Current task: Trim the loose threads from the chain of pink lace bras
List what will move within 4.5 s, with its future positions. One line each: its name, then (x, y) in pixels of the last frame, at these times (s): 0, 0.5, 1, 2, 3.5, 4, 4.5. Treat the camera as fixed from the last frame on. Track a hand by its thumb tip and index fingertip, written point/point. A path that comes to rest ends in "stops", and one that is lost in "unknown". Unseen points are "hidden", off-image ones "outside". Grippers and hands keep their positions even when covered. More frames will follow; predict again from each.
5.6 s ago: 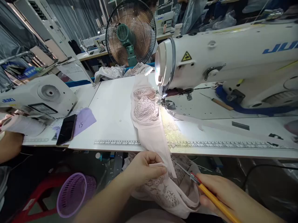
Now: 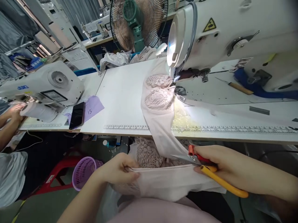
scissors with red and orange handles: (203, 165) (179, 150) (175, 140) hidden (195, 165) hidden hidden
pink lace bra: (163, 180) (176, 164) (176, 158) (166, 157) (180, 173) (176, 167) (173, 166)
left hand: (138, 175)/(136, 180) (168, 158)/(172, 155) (176, 151)/(166, 153) (171, 147)/(164, 151) (186, 171)/(179, 163) (155, 155)/(156, 158) (159, 158)/(159, 162)
right hand: (195, 166)/(209, 168) (181, 153)/(183, 152) (180, 148)/(189, 144) unknown

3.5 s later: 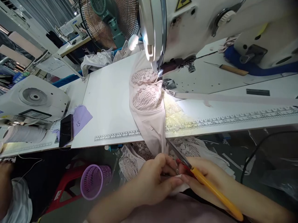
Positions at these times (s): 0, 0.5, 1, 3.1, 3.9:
scissors with red and orange handles: (195, 172) hidden hidden (227, 183) (229, 172)
pink lace bra: (179, 186) (175, 175) (172, 175) (184, 203) (189, 201)
left hand: (185, 183)/(176, 173) (151, 164)/(153, 166) (155, 168)/(157, 173) (175, 168)/(177, 145) (186, 171)/(182, 177)

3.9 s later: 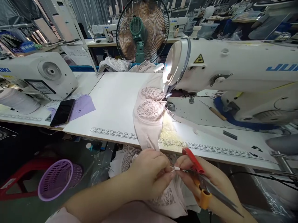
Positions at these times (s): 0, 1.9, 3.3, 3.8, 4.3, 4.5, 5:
scissors with red and orange handles: (203, 181) (196, 132) stops
pink lace bra: (169, 197) (150, 169) (136, 177) (140, 193) (138, 182) (139, 166) (142, 168)
left hand: (172, 173)/(167, 177) (139, 150)/(139, 151) (123, 186)/(109, 187) (115, 219)/(97, 212) (122, 192)/(104, 196) (126, 164)/(120, 174) (130, 154)/(127, 165)
right hand: (179, 170)/(183, 172) (199, 131)/(211, 136) (152, 187)/(155, 198) unknown

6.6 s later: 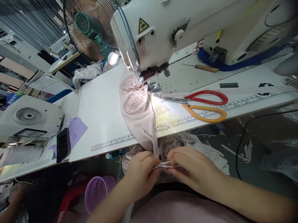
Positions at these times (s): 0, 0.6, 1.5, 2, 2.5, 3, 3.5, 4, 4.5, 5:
pink lace bra: (164, 170) (168, 177) (160, 177) (164, 184) (177, 188) (188, 194) (182, 188) (177, 182) (176, 179) (174, 178)
left hand: (160, 165)/(160, 168) (164, 172)/(164, 176) (142, 169)/(147, 163) (138, 172)/(138, 171) (163, 171)/(157, 149) (181, 168)/(177, 142) (184, 168)/(185, 170) (175, 158)/(175, 163) (166, 160)/(165, 162) (162, 159)/(161, 160)
right hand: (170, 164)/(174, 171) (174, 170)/(180, 175) (179, 170)/(184, 178) (190, 180)/(195, 181) (197, 192)/(196, 188) (184, 161)/(188, 168) (185, 157)/(185, 165) (179, 149)/(184, 157) (178, 146)/(185, 153) (177, 147)/(181, 154)

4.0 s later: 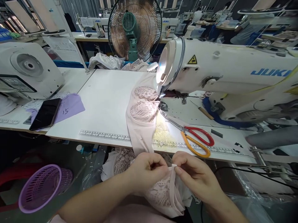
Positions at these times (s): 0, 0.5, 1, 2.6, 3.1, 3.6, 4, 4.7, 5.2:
scissors with red and orange handles: (186, 131) (186, 131) (186, 131) hidden (208, 148) (188, 166) (172, 179) stops
pink lace bra: (164, 192) (164, 189) (164, 187) (153, 183) (148, 182) (144, 185) stops
left hand: (169, 171)/(166, 175) (161, 169)/(161, 170) (156, 168)/(156, 167) (157, 163)/(148, 168) (154, 162)/(145, 166) (153, 167)/(148, 168) (152, 166)/(144, 165) (153, 168)/(146, 167) (154, 168)/(146, 167)

